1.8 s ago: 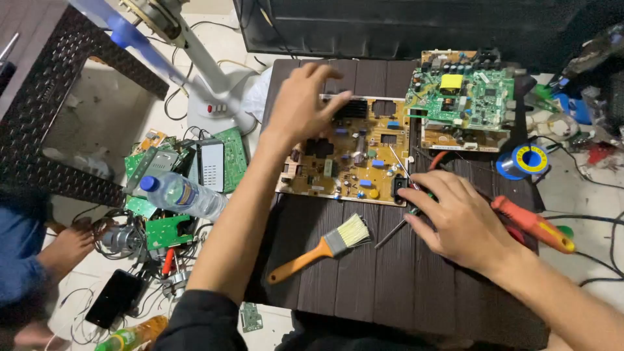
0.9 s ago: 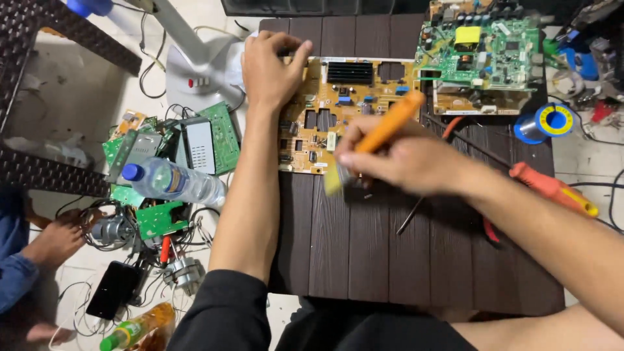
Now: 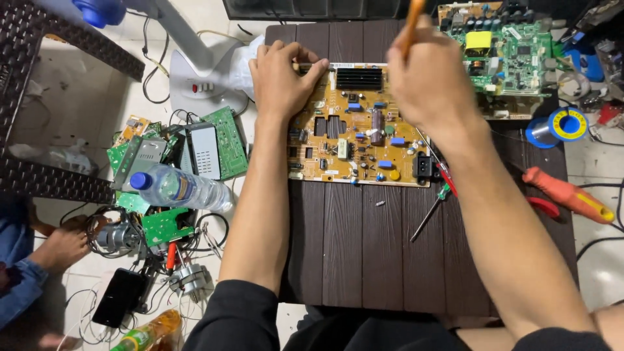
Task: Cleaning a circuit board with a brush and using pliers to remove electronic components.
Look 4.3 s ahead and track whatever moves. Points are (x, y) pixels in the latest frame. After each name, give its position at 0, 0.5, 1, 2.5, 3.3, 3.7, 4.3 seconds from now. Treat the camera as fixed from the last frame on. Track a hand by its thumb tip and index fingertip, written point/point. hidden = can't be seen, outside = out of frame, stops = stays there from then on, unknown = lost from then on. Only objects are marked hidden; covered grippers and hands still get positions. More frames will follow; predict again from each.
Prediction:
orange-handled paintbrush: (409, 31) (423, 55) (416, 55) (438, 124) (399, 160) (383, 177) (359, 227)
tan circuit board with black heatsink: (358, 125) (363, 126) (360, 129) (354, 126) (363, 129) (365, 134) (364, 148)
left hand: (327, 61)/(316, 65) (328, 57)/(312, 63) (325, 61)/(308, 66) (323, 59)/(306, 64) (334, 64)/(314, 53) (372, 82)/(340, 72) (384, 98)/(354, 69)
right hand: (394, 45)/(390, 63) (388, 65)/(385, 64) (375, 74)/(376, 76) (397, 147)/(388, 121) (372, 150)/(393, 146) (356, 183)/(359, 181) (336, 224)/(336, 208)

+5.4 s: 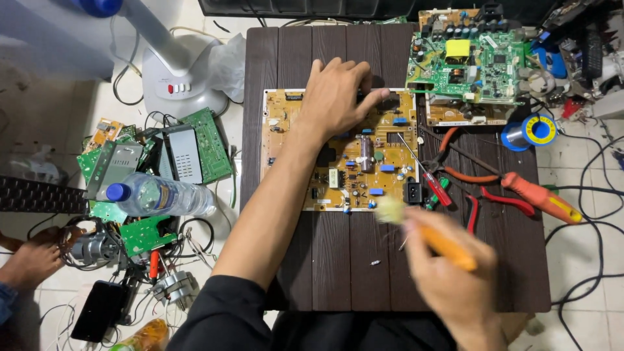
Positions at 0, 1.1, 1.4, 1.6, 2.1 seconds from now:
orange-handled paintbrush: (429, 237) (431, 220) (454, 278) (388, 284) (461, 260)
left hand: (390, 91)/(363, 94) (383, 83)/(363, 86) (382, 85)/(363, 87) (384, 86)/(365, 82) (378, 115)/(356, 96)
right hand: (411, 224)/(407, 214) (401, 218)/(404, 218) (423, 271)/(430, 280) (390, 288)/(376, 265) (445, 253)/(448, 239)

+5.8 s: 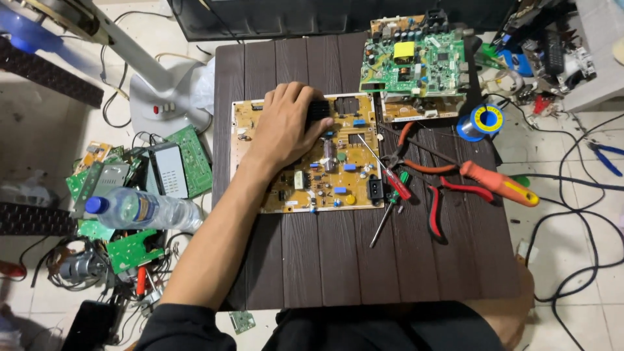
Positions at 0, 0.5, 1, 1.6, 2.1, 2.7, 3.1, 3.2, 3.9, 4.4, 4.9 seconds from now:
orange-handled paintbrush: hidden (548, 332) (431, 229) (391, 168) (386, 175) (356, 209) (364, 216) (368, 191) (341, 146) (332, 167) (316, 181)
tan circuit board with black heatsink: (308, 156) (307, 159) (307, 165) stops
left hand: (330, 125)/(318, 103) (337, 127)/(318, 105) (345, 133)/(320, 105) (351, 131)/(326, 106) (351, 133)/(328, 107) (351, 131)/(328, 107) (326, 105)/(324, 108) (323, 102)/(322, 104) stops

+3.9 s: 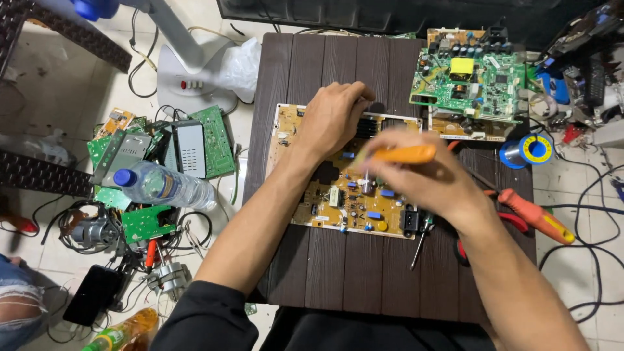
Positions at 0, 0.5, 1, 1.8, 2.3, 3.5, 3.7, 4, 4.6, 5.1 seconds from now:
orange-handled paintbrush: (392, 156) (381, 177) (365, 189) (371, 199) (376, 239) (311, 218) (300, 174) (297, 140) (292, 172) (337, 195)
left hand: (367, 104)/(370, 101) (367, 103)/(371, 99) (369, 104)/(372, 98) (368, 107)/(371, 99) (370, 105)/(372, 99) (309, 71)/(303, 89) (305, 67)/(290, 96) (290, 62)/(288, 88) (293, 62)/(286, 91) (297, 66)/(293, 89)
right hand: (366, 158)/(366, 154) (352, 178)/(353, 179) (340, 193)/(345, 199) (336, 210)/(338, 209) (337, 240)/(340, 230) (296, 219)/(282, 212) (290, 179)/(273, 171) (288, 142)/(273, 131) (280, 177)/(266, 172) (309, 197)/(295, 190)

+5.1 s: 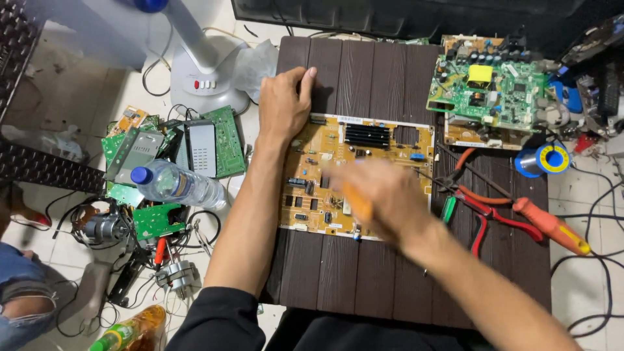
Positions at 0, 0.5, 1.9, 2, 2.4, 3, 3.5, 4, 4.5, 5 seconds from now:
orange-handled paintbrush: (355, 200) (442, 240) (390, 180) (390, 179) (388, 181) (450, 164) (334, 162) (336, 221) (320, 155) (338, 193)
left hand: (316, 71)/(310, 93) (312, 91)/(304, 96) (305, 193)/(305, 176) (308, 192)/(307, 179) (310, 193)/(309, 182) (331, 212)/(289, 160) (347, 229)/(287, 174) (346, 240)/(287, 177) (351, 240)/(284, 176) (350, 239)/(289, 173)
right hand: (327, 201)/(313, 194) (407, 234)/(401, 219) (378, 208)/(381, 170) (380, 208)/(381, 170) (378, 210)/(380, 172) (425, 182)/(396, 178) (313, 161)/(326, 157) (323, 224)/(317, 230) (306, 163)/(304, 163) (319, 200)/(330, 210)

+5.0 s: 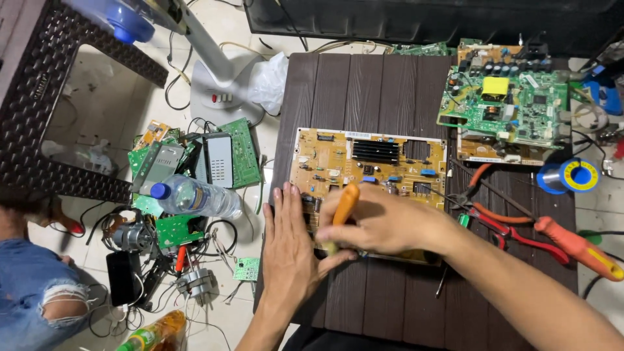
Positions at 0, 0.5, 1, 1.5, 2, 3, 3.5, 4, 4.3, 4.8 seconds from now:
orange-handled paintbrush: (341, 213) (390, 249) (455, 225) (445, 240) (456, 298) (450, 262) (523, 298) (507, 296) (481, 320) (453, 319)
left hand: (357, 256)/(294, 191) (358, 254)/(311, 188) (358, 255)/(313, 189) (358, 252)/(358, 207) (354, 256)/(353, 213) (372, 277)/(371, 221) (371, 269)/(373, 226) (365, 267)/(361, 260) (368, 265)/(363, 258) (361, 263)/(372, 254)
right hand: (321, 220)/(333, 229) (360, 253)/(370, 249) (424, 228)/(420, 215) (421, 240)/(414, 237) (424, 289)/(417, 286) (414, 261)/(411, 258) (486, 284)/(476, 279) (487, 305)/(500, 288) (461, 331)/(459, 310) (457, 330)/(444, 305)

